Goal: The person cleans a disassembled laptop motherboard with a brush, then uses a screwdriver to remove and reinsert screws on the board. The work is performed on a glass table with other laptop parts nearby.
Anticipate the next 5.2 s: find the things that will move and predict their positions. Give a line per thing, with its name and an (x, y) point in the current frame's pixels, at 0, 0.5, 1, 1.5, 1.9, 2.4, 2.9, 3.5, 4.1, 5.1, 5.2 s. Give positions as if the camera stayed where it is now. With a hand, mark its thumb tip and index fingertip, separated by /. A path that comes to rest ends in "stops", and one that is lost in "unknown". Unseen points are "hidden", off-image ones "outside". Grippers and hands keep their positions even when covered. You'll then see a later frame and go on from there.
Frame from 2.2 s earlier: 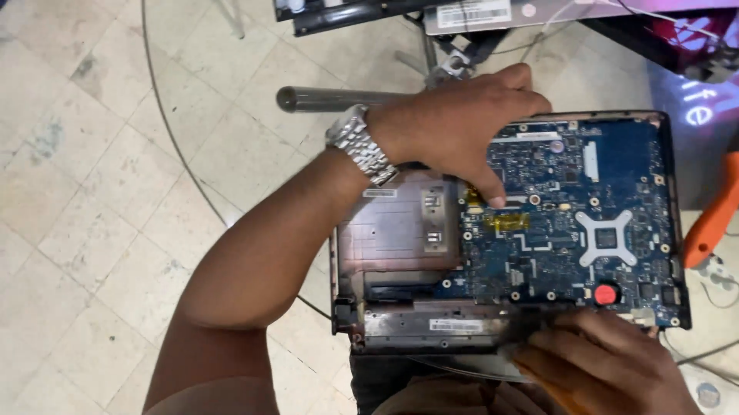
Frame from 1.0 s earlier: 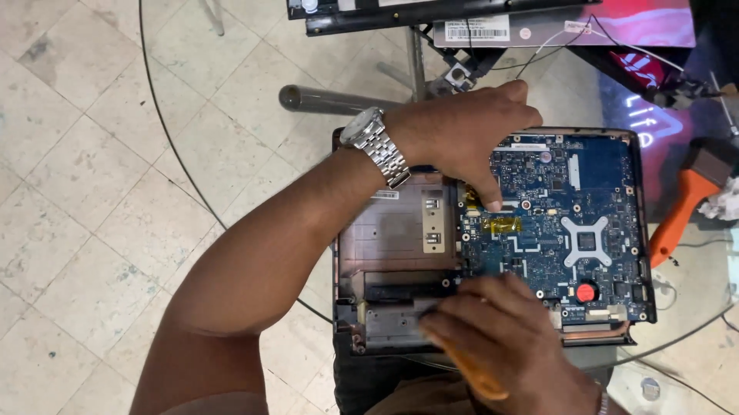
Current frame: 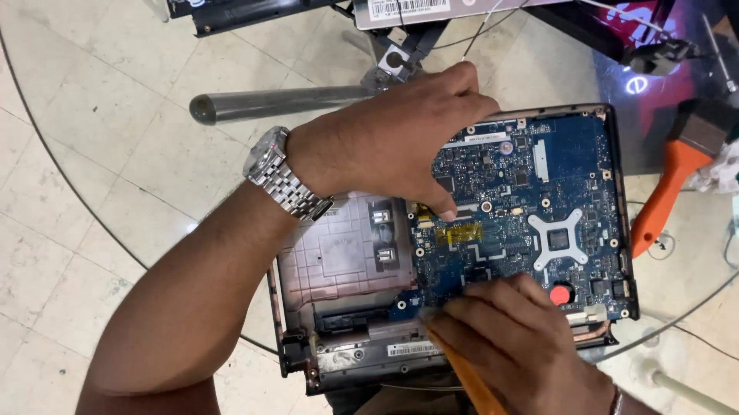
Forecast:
small yellow-handled brush: (464, 371) (524, 304) (606, 270) (655, 271) outside outside (730, 205) (686, 216) (686, 216) (686, 216) hidden
green and black screwdriver: (723, 60) (723, 60) (723, 60) (723, 60) (723, 60) (723, 60) (723, 60) (723, 60) outside hidden hidden
left hand: (451, 226)/(492, 122) (453, 227)/(490, 126) (455, 224)/(511, 106) (455, 219)/(507, 102) (452, 217)/(500, 102) (461, 216)/(503, 98) (467, 202)/(509, 100) (723, 248)/outside (718, 232)/(714, 228) outside outside
right hand: (444, 363)/(428, 313) (482, 278)/(471, 263) (563, 246)/(565, 233) (611, 255)/(601, 246) (714, 304)/(699, 281) (734, 214)/(724, 227) outside outside outside unknown

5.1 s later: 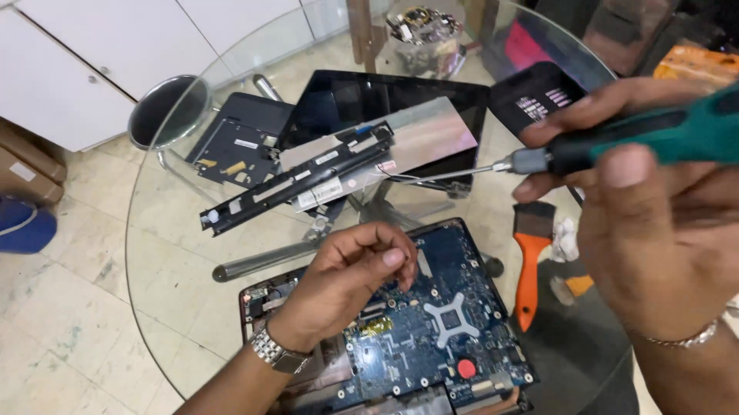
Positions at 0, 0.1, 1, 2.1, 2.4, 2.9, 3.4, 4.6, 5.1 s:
green and black screwdriver: (612, 145) (566, 154) (542, 251) (524, 229) (520, 216) (506, 215) (457, 212) (435, 217) (448, 219)
left hand: (400, 255)/(411, 258) (380, 243)/(388, 247) (371, 240)/(383, 244) (370, 243)/(382, 239) (371, 240)/(380, 242) (363, 244)/(362, 243) (358, 257)/(349, 264) (367, 257)/(366, 249) (368, 257)/(362, 253)
right hand: (609, 145)/(584, 116) (552, 152)/(525, 156) (566, 230)/(518, 233) (511, 223)/(510, 199) (520, 208)/(516, 192) (475, 207)/(480, 193) (420, 217)/(428, 206) (401, 227)/(411, 207) (412, 232)/(428, 210)

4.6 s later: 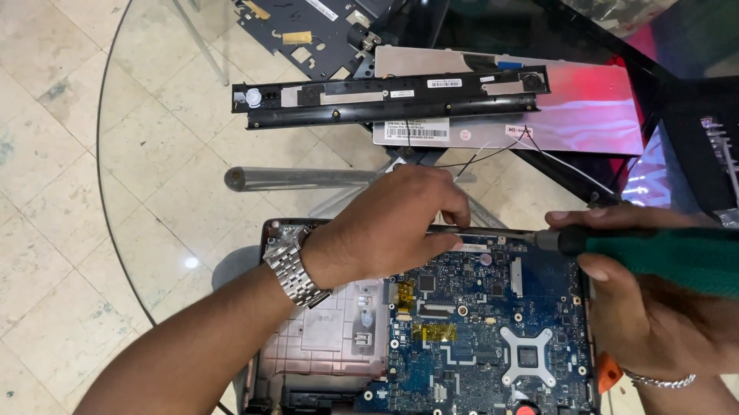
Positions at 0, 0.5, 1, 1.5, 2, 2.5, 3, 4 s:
green and black screwdriver: (618, 248) (636, 259) (635, 264) (649, 252) (632, 245) (603, 241) (556, 192) (569, 176)
left hand: (461, 245)/(462, 234) (465, 246)/(456, 237) (466, 241)/(465, 238) (470, 244)/(474, 236) (451, 252)/(460, 236) (446, 252)/(462, 235) (453, 250)/(467, 236) (506, 240)/(516, 210)
right hand: (578, 247)/(589, 219) (595, 264)/(605, 231) (601, 274)/(608, 234) (623, 247)/(631, 230) (594, 248)/(605, 235) (559, 237)/(573, 234) (496, 216)/(622, 138) (533, 209)/(644, 119)

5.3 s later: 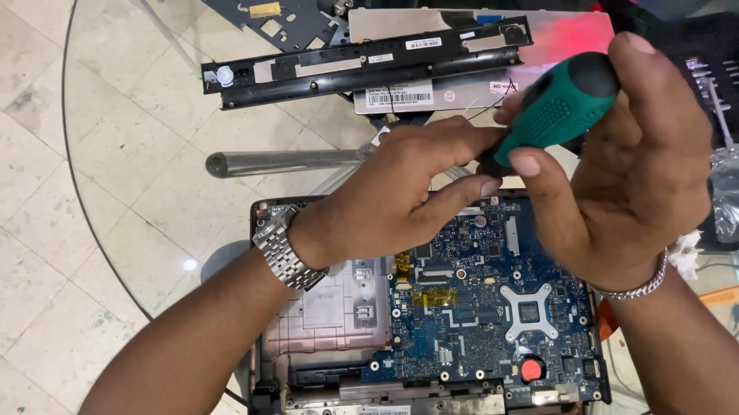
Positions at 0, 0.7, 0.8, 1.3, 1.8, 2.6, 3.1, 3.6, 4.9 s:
green and black screwdriver: (548, 115) (569, 131) (551, 115) (605, 100) (557, 162) (533, 238) (544, 234) (579, 225) (574, 215)
left hand: (498, 184)/(520, 146) (509, 200)/(511, 156) (501, 190)/(501, 175) (502, 191)/(511, 158) (451, 204)/(492, 204) (413, 271)/(471, 208) (413, 266)/(465, 196) (406, 204)/(451, 172) (385, 235)/(389, 209)
right hand: (534, 158)/(644, 77) (492, 169)/(658, 75) (507, 175)/(640, 76) (548, 142)/(715, 82) (523, 208)/(620, 60) (499, 262)/(491, 233) (514, 250)/(507, 216) (551, 238)/(546, 203) (544, 217)/(550, 190)

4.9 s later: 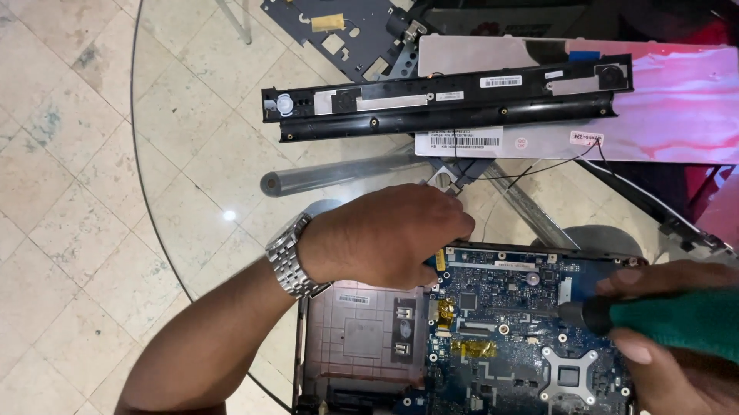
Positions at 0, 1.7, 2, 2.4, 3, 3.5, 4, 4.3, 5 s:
green and black screwdriver: (647, 319) (654, 338) (659, 325) (661, 291) (612, 266) (608, 260) stops
left hand: (432, 282)/(439, 256) (408, 268)/(455, 250) (412, 246)/(461, 241) (445, 247)/(442, 256) (434, 239)/(446, 255) (431, 238)/(438, 257) (439, 239)/(447, 254) (441, 239)/(441, 256) (441, 239)/(438, 254)
right hand: (612, 317)/(622, 278) (639, 297)/(643, 354) (681, 286)/(640, 305) (644, 293)/(653, 247) (568, 274)/(588, 225) (563, 269)/(591, 216) (568, 271)/(595, 214) (561, 269)/(585, 216) (559, 273)/(586, 219)

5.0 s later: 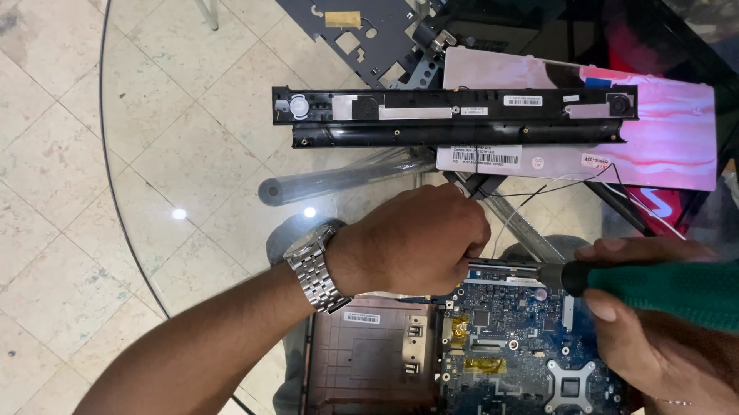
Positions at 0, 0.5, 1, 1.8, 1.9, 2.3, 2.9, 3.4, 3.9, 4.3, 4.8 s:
green and black screwdriver: (626, 284) (626, 289) (631, 291) (662, 301) (665, 304) (708, 319) outside outside outside outside outside
tiny screw: hidden hidden hidden hidden hidden (536, 256) (566, 247) hidden hidden hidden hidden
left hand: (460, 256)/(457, 271) (459, 259)/(457, 271) (458, 257)/(453, 273) (475, 266)/(480, 273) (482, 273)/(480, 275) (544, 259)/(536, 266) (561, 253)/(569, 243) (532, 239)/(545, 224) (511, 236)/(515, 222) (534, 238)/(540, 225) (540, 230)/(546, 213)
right hand: (582, 292)/(604, 240) (577, 296)/(597, 246) (583, 295)/(606, 248) (629, 302)/(648, 255) (629, 300)/(649, 258) (661, 334)/(677, 268) outside outside outside outside outside

